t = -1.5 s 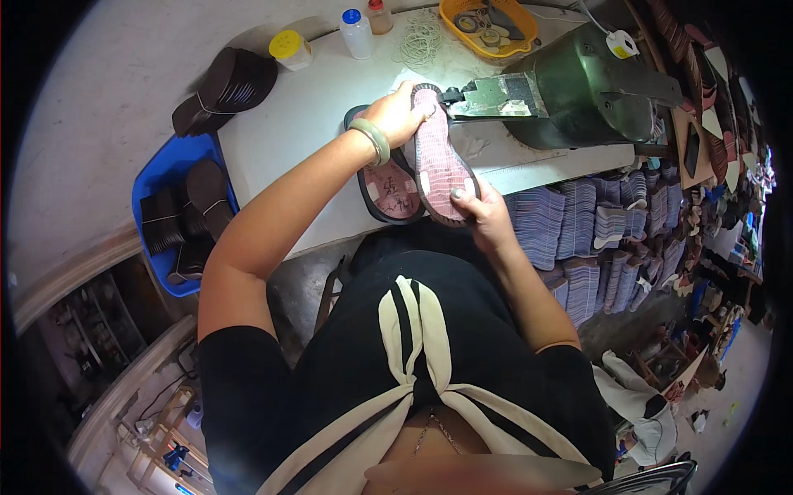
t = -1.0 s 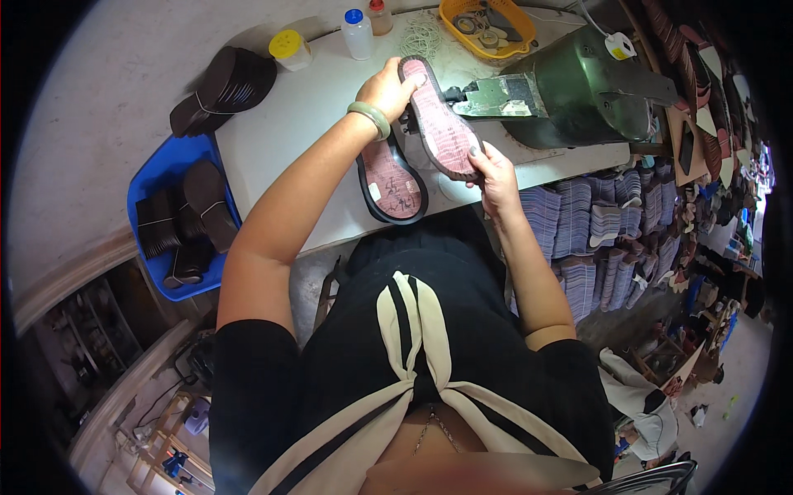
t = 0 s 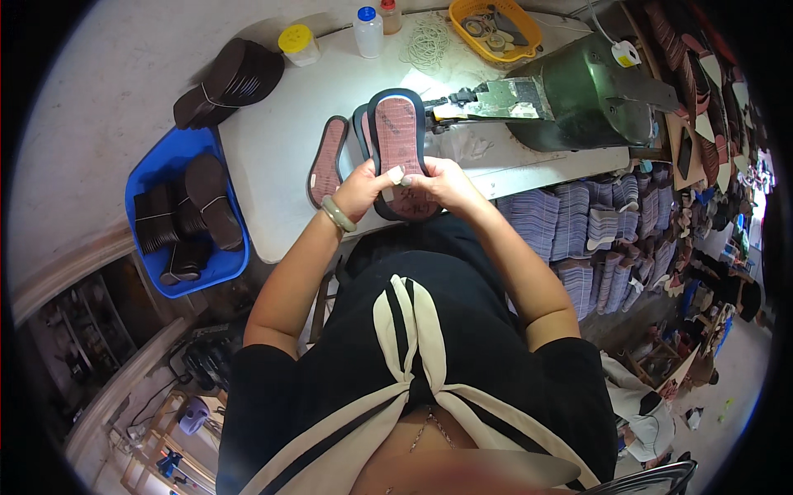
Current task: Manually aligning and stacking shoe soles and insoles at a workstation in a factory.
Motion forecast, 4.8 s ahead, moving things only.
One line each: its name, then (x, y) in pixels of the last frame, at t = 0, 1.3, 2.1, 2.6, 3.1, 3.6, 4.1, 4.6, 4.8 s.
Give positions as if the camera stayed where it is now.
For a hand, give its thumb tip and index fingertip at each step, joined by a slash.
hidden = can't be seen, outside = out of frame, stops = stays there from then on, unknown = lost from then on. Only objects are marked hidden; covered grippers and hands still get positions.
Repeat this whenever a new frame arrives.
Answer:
pink black-edged insole with handwriting: (399, 151) (403, 98) (399, 147) (415, 148) (445, 119) (430, 92) (400, 100) (415, 152) (442, 158)
left hand: (399, 172)/(409, 163) (423, 106)/(434, 90) (406, 109)/(411, 96) (410, 103)/(390, 94) (418, 80)/(384, 85) (439, 102)/(446, 80) (430, 102)/(434, 92) (435, 110)/(426, 92) (440, 112)/(425, 95)
right hand: (404, 180)/(398, 169) (438, 126)/(428, 141) (439, 111)/(426, 128) (410, 184)/(389, 184) (457, 176)/(440, 183) (447, 129)/(426, 139) (447, 120)/(435, 134) (438, 158)/(425, 157) (443, 196)/(432, 183)

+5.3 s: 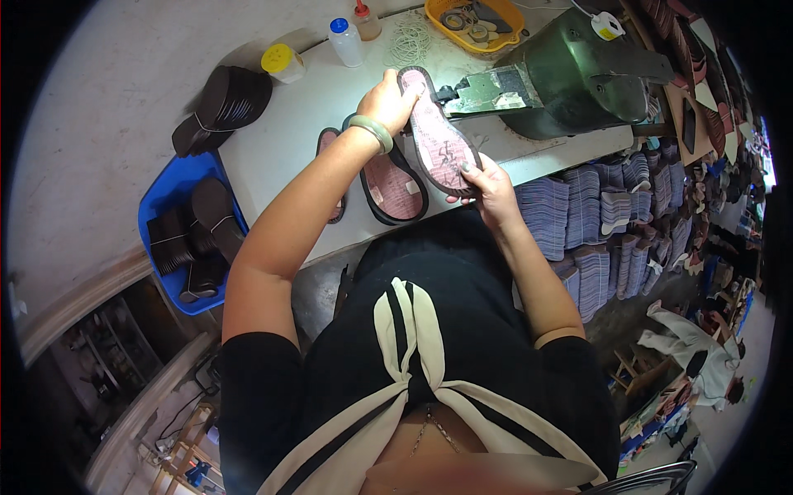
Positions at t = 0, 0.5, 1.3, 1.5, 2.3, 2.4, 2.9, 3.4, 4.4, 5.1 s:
pink black-edged insole with handwriting: (435, 134) (378, 126) (310, 173) stops
pink insole with black edging: (389, 176) (389, 176) (362, 160) (391, 158) (422, 107) (418, 105) (391, 101) (388, 138) (426, 145) (422, 114)
left hand: (419, 89)/(395, 79) (396, 103)/(361, 82) (357, 166)/(366, 153) (383, 171)/(395, 162) (414, 91)/(412, 92) (408, 88)/(408, 93) (416, 105)/(424, 92) (413, 113)/(414, 101) (412, 107)/(384, 102) (398, 80)/(357, 68)
right hand: (465, 164)/(455, 159) (406, 170)/(408, 151) (383, 210)/(382, 165) (396, 195)/(392, 171) (448, 142)/(445, 131) (431, 153)/(420, 152) (420, 127)/(409, 143) (435, 117)/(430, 137) (434, 200)/(413, 204) (451, 143)/(434, 158)

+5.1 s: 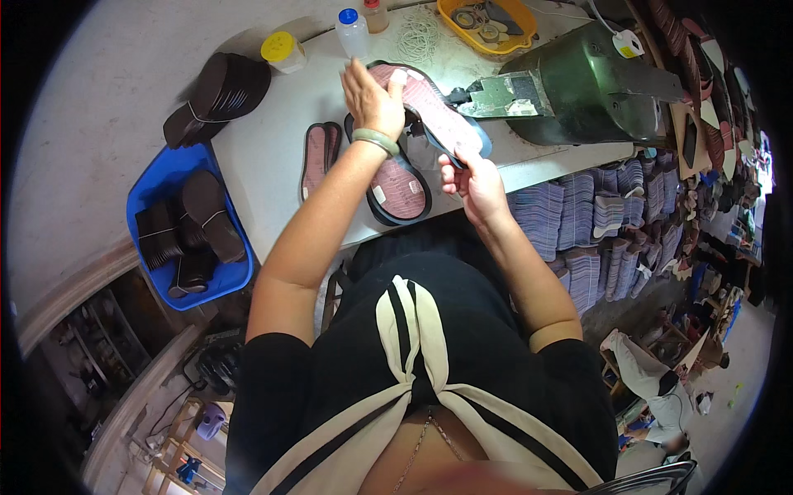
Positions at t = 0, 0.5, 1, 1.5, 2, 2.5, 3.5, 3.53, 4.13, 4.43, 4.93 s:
pink insole with black edging: (432, 114) (391, 94) (400, 164) (446, 152) (435, 118) (335, 258) (343, 292) (342, 292) (345, 280) (340, 281) (334, 274)
left hand: (410, 77)/(367, 61) (432, 102)/(435, 91) (434, 108)/(436, 91) (435, 95)/(420, 83) (409, 70)/(395, 61) (277, 209)/(356, 196) (356, 237)/(358, 224) (356, 235)/(357, 222) (347, 235)/(342, 227) (338, 229)/(337, 227) (329, 223)/(339, 229)
right hand: (461, 147)/(442, 161) (442, 117)/(424, 135) (442, 132)/(430, 144) (463, 174)/(453, 159) (462, 141)/(450, 130) (404, 227)/(380, 199) (379, 225)/(371, 220) (381, 226)/(371, 220) (372, 244)/(369, 230) (366, 234)/(362, 227) (368, 239)/(358, 238)

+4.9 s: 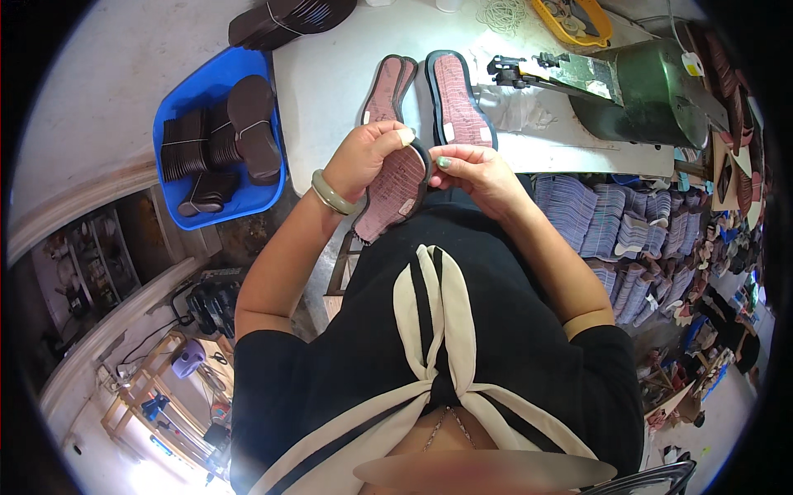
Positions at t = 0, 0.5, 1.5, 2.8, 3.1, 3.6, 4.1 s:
pink insole with black edging: (394, 192) (391, 191) (389, 195) (413, 156) (430, 154) (436, 167) (452, 180)
left hand: (405, 135)/(412, 144) (397, 128)/(406, 137) (395, 131)/(404, 135) (383, 119)/(390, 118) (401, 124)/(395, 110) (414, 145)/(420, 131) (415, 181)/(417, 171)
right hand: (442, 161)/(428, 159) (435, 172)/(432, 166) (432, 166)/(433, 159) (431, 153)/(427, 133) (443, 138)/(436, 122) (440, 147)/(434, 132) (452, 157)/(451, 140)

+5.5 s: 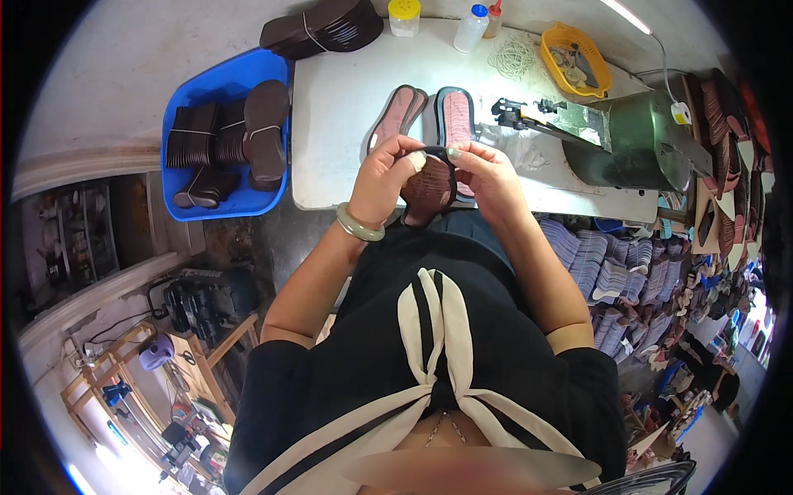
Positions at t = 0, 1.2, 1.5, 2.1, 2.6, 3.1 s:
pink insole with black edging: (429, 186) (438, 204) (438, 207) (453, 191) (461, 208) (465, 171)
left hand: (416, 156)/(426, 151) (437, 191)/(440, 186) (437, 195)/(439, 190) (438, 186)/(440, 182) (452, 199)/(460, 192) (439, 204)/(436, 168)
right hand: (455, 152)/(447, 153) (457, 190)/(457, 183) (453, 201)/(459, 199) (481, 177)/(485, 176) (471, 202)/(460, 194) (475, 189)/(477, 177)

